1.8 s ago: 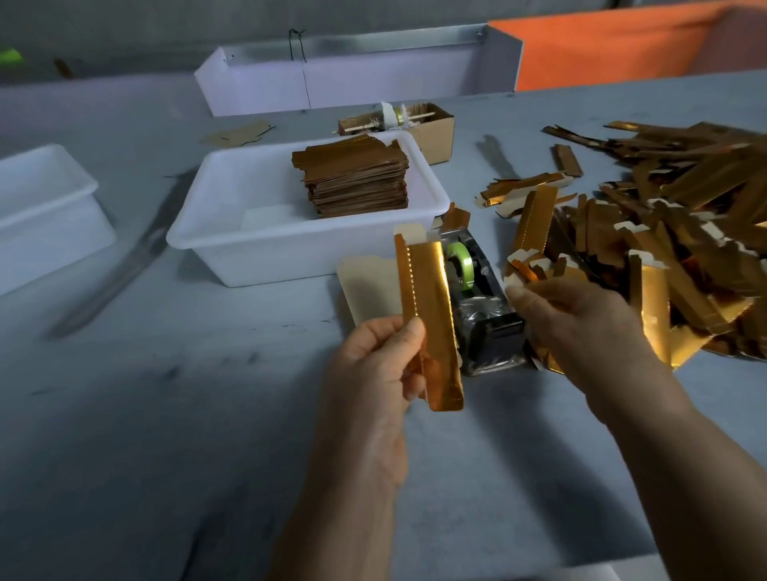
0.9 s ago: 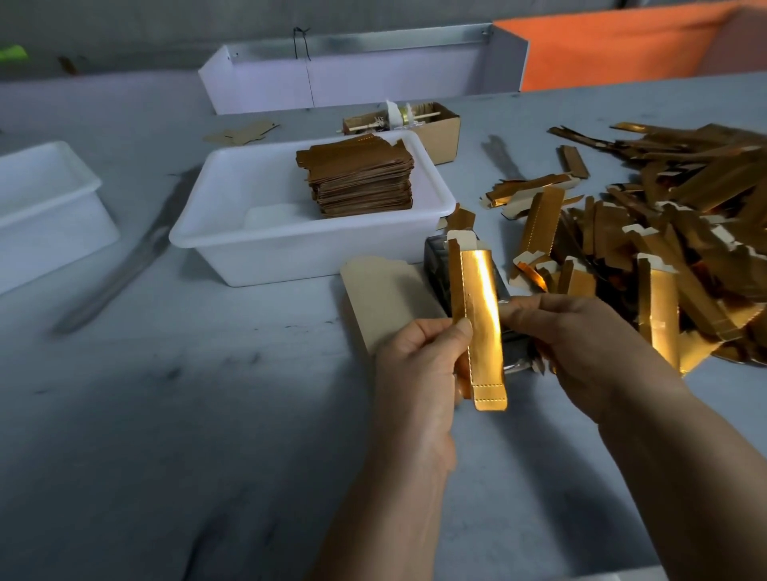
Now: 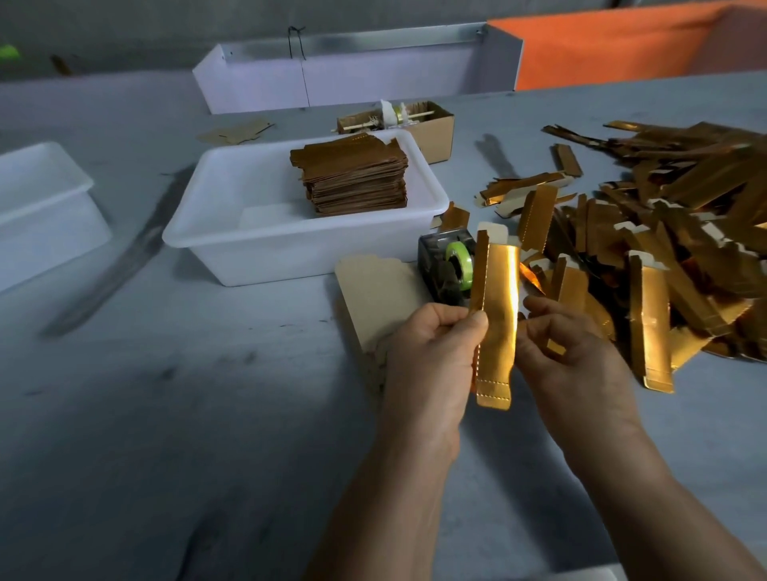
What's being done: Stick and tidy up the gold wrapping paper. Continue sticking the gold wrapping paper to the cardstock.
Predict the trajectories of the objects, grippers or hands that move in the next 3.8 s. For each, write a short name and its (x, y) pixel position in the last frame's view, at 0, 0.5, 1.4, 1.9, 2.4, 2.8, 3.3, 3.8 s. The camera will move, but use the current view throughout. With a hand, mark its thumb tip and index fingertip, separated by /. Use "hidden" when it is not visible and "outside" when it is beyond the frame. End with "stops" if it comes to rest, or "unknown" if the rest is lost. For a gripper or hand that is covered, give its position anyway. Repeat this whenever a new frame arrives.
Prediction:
gold foil carton blank: (496, 317) (502, 322) (504, 346) (505, 345) (509, 321) (501, 326) (513, 342) (576, 285)
gold foil carton blank: (379, 300) (379, 300) (379, 300) (379, 300) (379, 300) (379, 300) (379, 300) (391, 312)
left hand: (483, 309)/(488, 311) (489, 311)/(494, 316) (507, 344)/(516, 341) (487, 336)/(509, 353) (485, 329)/(498, 338) (478, 337)/(493, 340) (465, 337)/(493, 359) (386, 307)/(361, 309)
right hand: (505, 330)/(504, 348) (518, 335)/(517, 346) (515, 350)/(490, 320) (491, 352)/(512, 301) (502, 361)/(545, 325) (493, 350)/(490, 346) (523, 352)/(497, 338) (586, 267)/(604, 242)

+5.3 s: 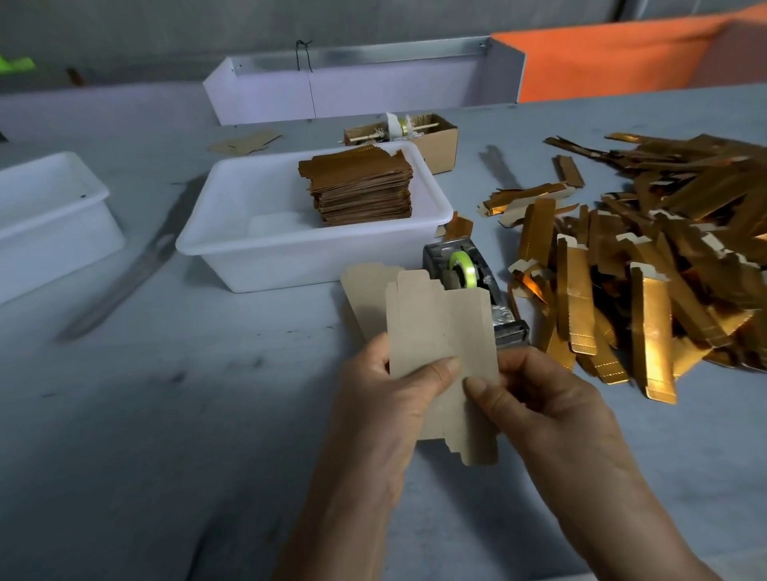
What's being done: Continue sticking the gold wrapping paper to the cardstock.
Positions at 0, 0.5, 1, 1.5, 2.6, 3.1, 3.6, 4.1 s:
gold foil carton blank: (441, 359) (447, 361) (497, 398) (496, 391) (455, 349) (430, 345) (480, 318) (493, 321)
left hand: (460, 361)/(444, 333) (451, 338)/(473, 363) (496, 379)/(501, 381) (485, 358)/(481, 368) (439, 358)/(445, 356) (418, 352)/(423, 347) (467, 320)/(471, 318) (480, 313)/(488, 313)
right hand: (467, 378)/(469, 372) (449, 366)/(443, 344) (482, 353)/(467, 339) (497, 353)/(482, 337) (550, 262)/(532, 282) (483, 307)/(488, 321) (496, 290)/(488, 311) (508, 331)/(507, 348)

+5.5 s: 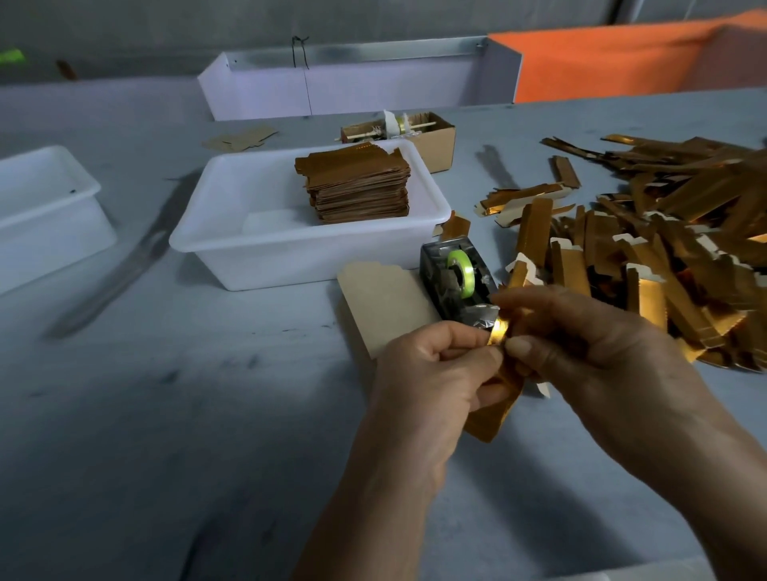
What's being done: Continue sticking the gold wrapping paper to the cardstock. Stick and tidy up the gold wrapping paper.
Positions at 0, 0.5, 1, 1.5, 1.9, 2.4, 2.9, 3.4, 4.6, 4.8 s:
gold foil carton blank: (503, 350) (502, 339) (482, 320) (490, 310) (484, 339) (579, 285) stops
gold foil carton blank: (386, 305) (386, 305) (386, 305) (386, 305) (386, 305) (397, 312) (389, 298) (442, 299) (459, 362) (459, 366)
left hand: (497, 348)/(505, 337) (482, 335)/(500, 350) (466, 338)/(473, 345) (460, 331)/(475, 339) (463, 358)/(469, 358) (392, 320)/(362, 320) (357, 314)/(363, 318) (413, 329)/(409, 346) (477, 347)/(488, 359) (474, 347)/(487, 352)
right hand: (504, 347)/(488, 309) (484, 347)/(505, 314) (484, 359)/(533, 321) (482, 348)/(464, 341) (491, 354)/(464, 340) (587, 262)/(621, 221) (543, 295)/(542, 269) (461, 306)/(475, 275) (484, 357)/(474, 343) (490, 373)/(468, 347)

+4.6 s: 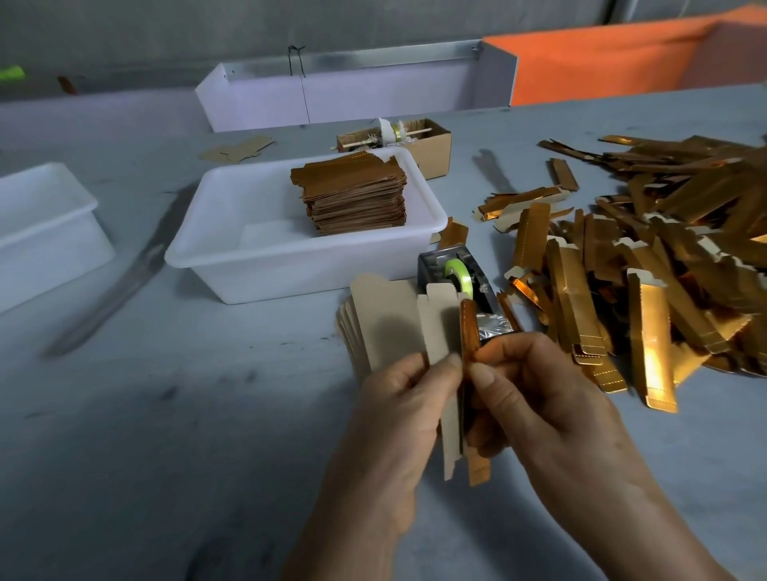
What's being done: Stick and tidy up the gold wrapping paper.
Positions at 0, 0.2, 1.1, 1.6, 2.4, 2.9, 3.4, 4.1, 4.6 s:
gold foil carton blank: (455, 381) (455, 385) (498, 367) (509, 378) (440, 354) (459, 350) (487, 332) (493, 334) (499, 352)
left hand: (475, 362)/(487, 373) (472, 361)/(486, 365) (478, 393)/(473, 349) (493, 403)/(500, 387) (418, 347)/(428, 351) (438, 343)/(452, 353) (468, 323)/(477, 331) (475, 324)/(480, 325) (490, 346)/(500, 342)
right hand: (481, 375)/(471, 359) (487, 391)/(465, 362) (489, 361)/(484, 345) (503, 359)/(479, 357) (480, 319)/(489, 333) (488, 308)/(487, 325) (495, 348)/(498, 369) (543, 344)/(534, 347) (523, 360)/(481, 337)

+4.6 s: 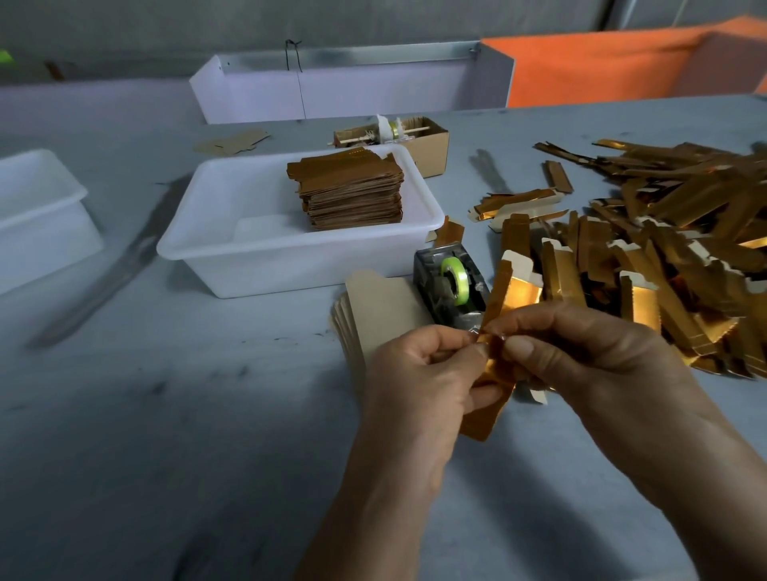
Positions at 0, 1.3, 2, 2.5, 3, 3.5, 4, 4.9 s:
gold foil carton blank: (499, 347) (512, 329) (517, 342) (580, 293) stops
gold foil carton blank: (387, 309) (387, 309) (387, 309) (398, 326) (377, 320) (442, 343) (459, 354) (479, 397)
left hand: (486, 344)/(496, 340) (486, 341)/(502, 343) (431, 317)/(427, 346) (392, 321)/(362, 333) (369, 320)/(340, 305) (461, 368)/(431, 335) (480, 368)/(452, 329) (489, 368)/(499, 372)
right hand: (520, 357)/(479, 333) (515, 363)/(504, 342) (522, 329)/(523, 300) (555, 308)/(567, 282) (550, 321)/(543, 295) (482, 360)/(463, 330) (500, 371)/(478, 351) (509, 370)/(497, 347)

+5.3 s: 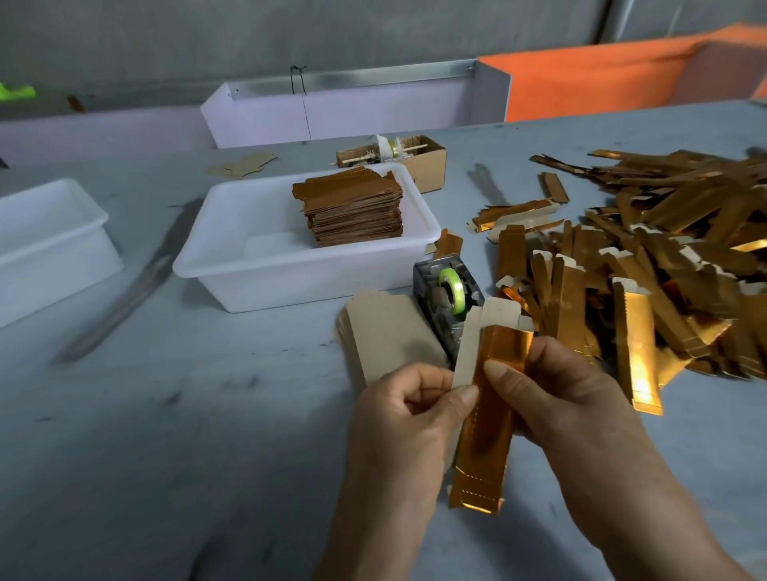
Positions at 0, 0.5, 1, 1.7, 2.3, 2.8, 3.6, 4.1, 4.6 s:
gold foil carton blank: (489, 405) (502, 365) (508, 423) (433, 353) (445, 349) (479, 359) (489, 354) (488, 365) (490, 367)
left hand: (479, 380)/(474, 386) (480, 426)/(470, 397) (505, 413)/(507, 419) (420, 347)/(431, 355) (431, 341)/(442, 349) (466, 345)/(475, 349) (478, 339)/(482, 342) (490, 360)/(493, 355) (486, 369)/(501, 361)
right hand: (490, 365)/(480, 363) (493, 352)/(478, 355) (514, 325)/(494, 361) (471, 324)/(474, 341) (495, 337)/(499, 361) (494, 364)/(495, 381) (532, 348)/(530, 355) (522, 375)/(486, 367) (492, 374)/(505, 336)

